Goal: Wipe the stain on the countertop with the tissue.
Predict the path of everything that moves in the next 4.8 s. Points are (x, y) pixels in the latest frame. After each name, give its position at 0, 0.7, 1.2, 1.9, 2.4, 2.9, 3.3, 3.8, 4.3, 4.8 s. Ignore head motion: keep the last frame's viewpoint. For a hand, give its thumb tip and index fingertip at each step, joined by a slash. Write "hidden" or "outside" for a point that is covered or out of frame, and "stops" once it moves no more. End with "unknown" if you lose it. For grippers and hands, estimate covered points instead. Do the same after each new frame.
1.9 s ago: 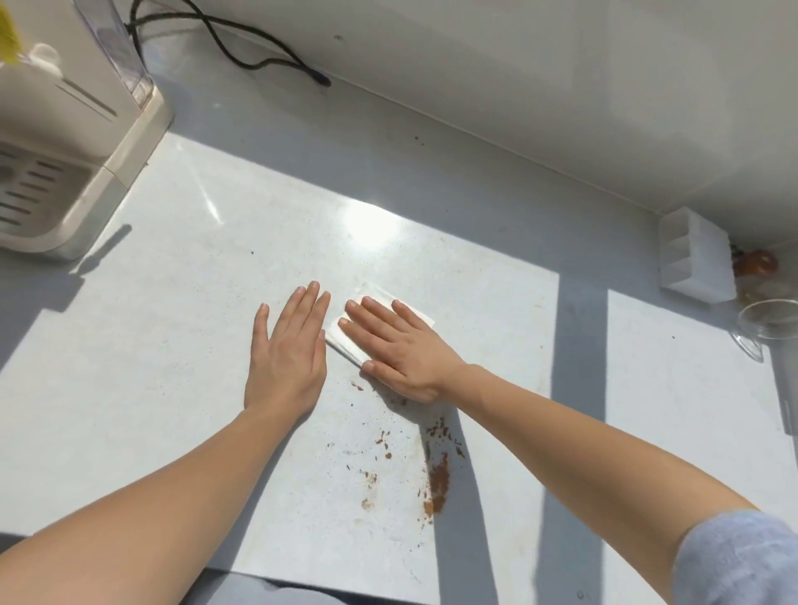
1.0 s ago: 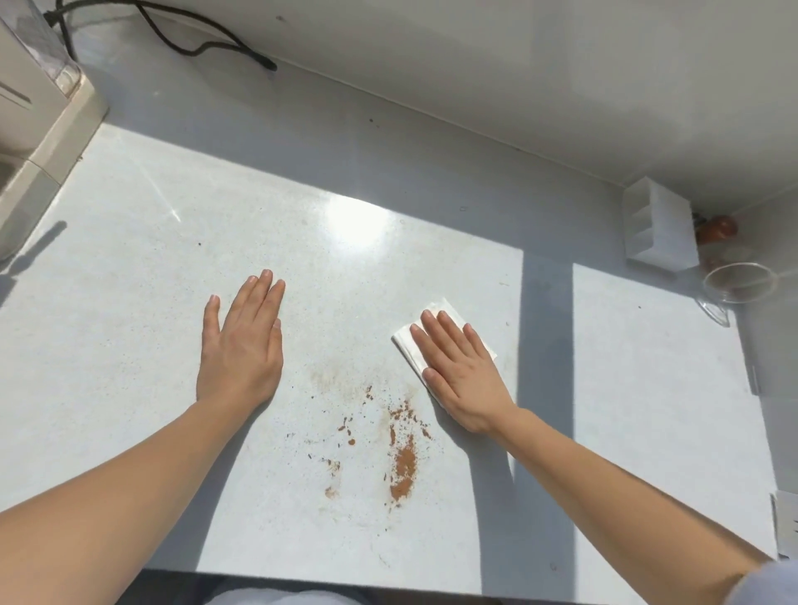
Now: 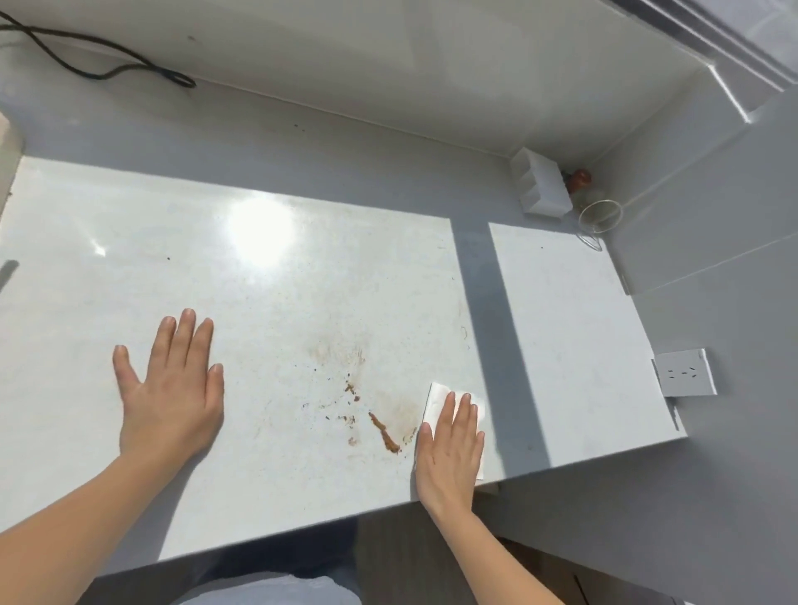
white paper tissue: (451, 428) (461, 410) (426, 333) (408, 325) (424, 314) (332, 339) (397, 310) (241, 357) (307, 325) (369, 374)
left hand: (210, 364)/(200, 325) (254, 338)/(247, 296) (257, 335)/(246, 300) (256, 330)/(245, 293) (238, 435)/(206, 404) (235, 434)/(200, 399) (222, 450)/(174, 431) (217, 447)/(166, 434) (219, 456)/(162, 438) (172, 450)/(168, 429)
right hand: (432, 424)/(458, 393) (450, 395)/(481, 378) (400, 340)/(421, 303) (379, 335)/(399, 293) (407, 318)/(405, 285) (324, 361)/(292, 336) (387, 315)/(370, 285) (246, 376)/(201, 355) (299, 341)/(266, 314) (364, 389)/(339, 357)

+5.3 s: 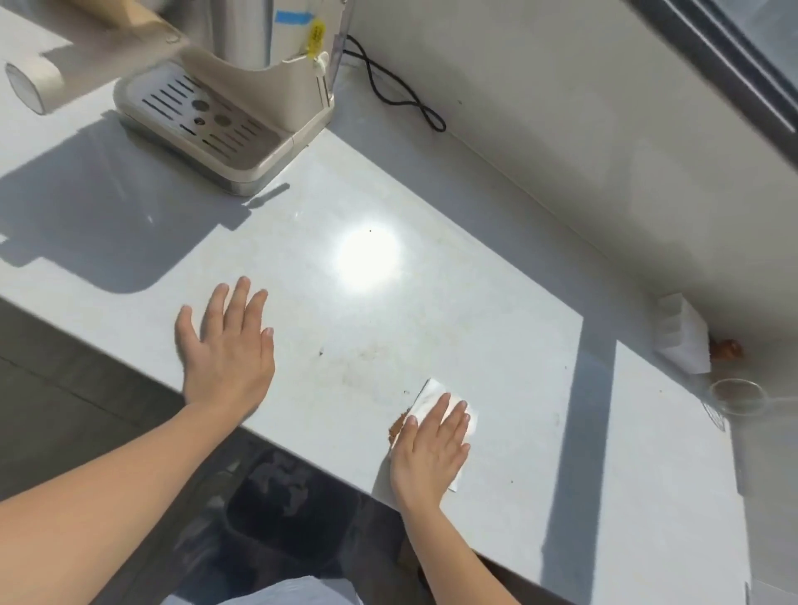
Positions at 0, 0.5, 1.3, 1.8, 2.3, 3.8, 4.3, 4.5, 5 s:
white paper tissue: (433, 430) (401, 384) (428, 308) (346, 299) (341, 383) (331, 296) (459, 386) (341, 324) (185, 358)
left hand: (260, 329)/(249, 293) (255, 323)/(253, 289) (239, 315)/(237, 286) (237, 318)/(238, 287) (245, 321)/(251, 293) (211, 258)/(226, 243) (139, 261)/(151, 270) (140, 267)/(148, 236) (136, 267)/(146, 233)
right hand: (421, 417)/(454, 395) (379, 384)/(398, 346) (409, 318)/(411, 280) (331, 310)/(318, 269) (329, 393)/(317, 348) (308, 302)/(321, 264) (442, 379)/(466, 353) (323, 329)/(331, 287) (153, 391)/(144, 337)

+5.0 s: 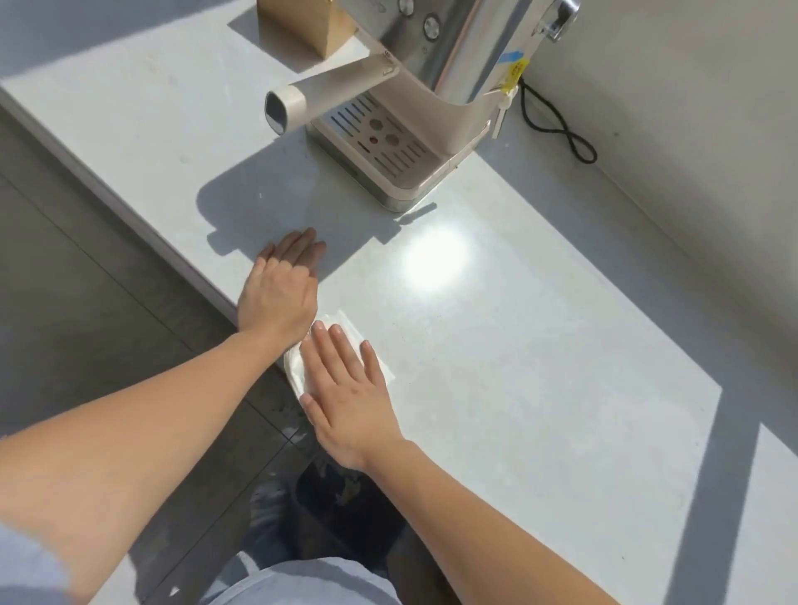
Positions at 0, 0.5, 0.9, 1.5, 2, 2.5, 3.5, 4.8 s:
white paper tissue: (337, 362) (423, 462) (351, 388) (491, 525) (458, 491) (481, 489) (592, 494) (650, 419)
left hand: (306, 270)/(316, 239) (307, 271)/(316, 243) (305, 266)/(316, 239) (364, 302)/(358, 277) (406, 335)/(394, 302) (400, 327)/(393, 296) (401, 327)/(391, 292) (413, 331)/(400, 293)
right hand: (308, 387)/(307, 335) (403, 509)/(394, 453) (320, 430)/(313, 378) (471, 563)/(460, 512) (445, 529)/(423, 484) (469, 521)/(454, 471) (570, 479)/(593, 450) (623, 393)/(652, 388)

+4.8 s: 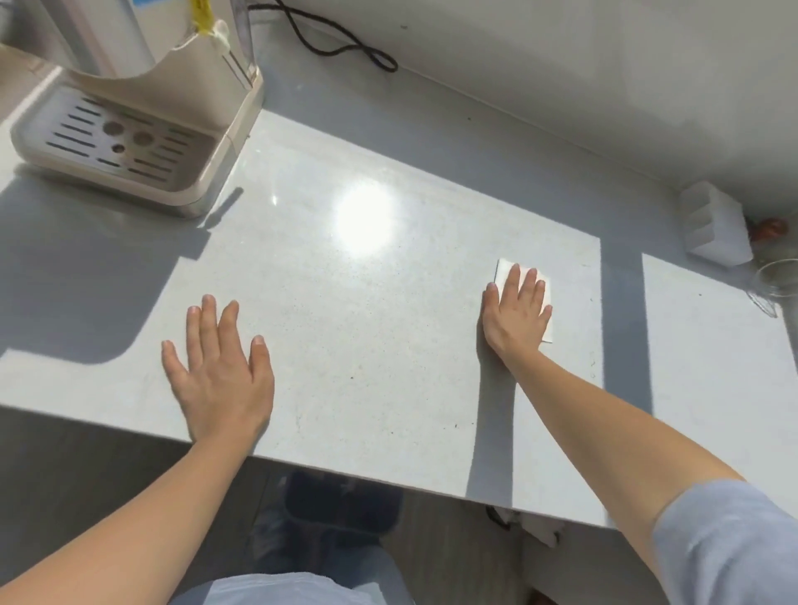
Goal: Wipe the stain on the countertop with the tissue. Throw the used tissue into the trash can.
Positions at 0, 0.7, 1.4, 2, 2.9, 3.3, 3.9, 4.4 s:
white paper tissue: (522, 299) (442, 429) (349, 283) (372, 462) (362, 569) (344, 572) (339, 562) (332, 575)
left hand: (250, 342)/(222, 308) (228, 345)/(214, 312) (237, 343)/(213, 309) (339, 487)/(360, 442) (350, 530)/(368, 543) (347, 574)/(345, 558) (339, 568)/(345, 561) (331, 555)/(343, 561)
right hand: (491, 288)/(516, 270) (421, 447)/(424, 400) (319, 288)/(326, 249) (330, 505)/(327, 452) (366, 558)/(365, 554) (366, 555)/(349, 558) (347, 569)/(357, 573) (348, 568)/(337, 560)

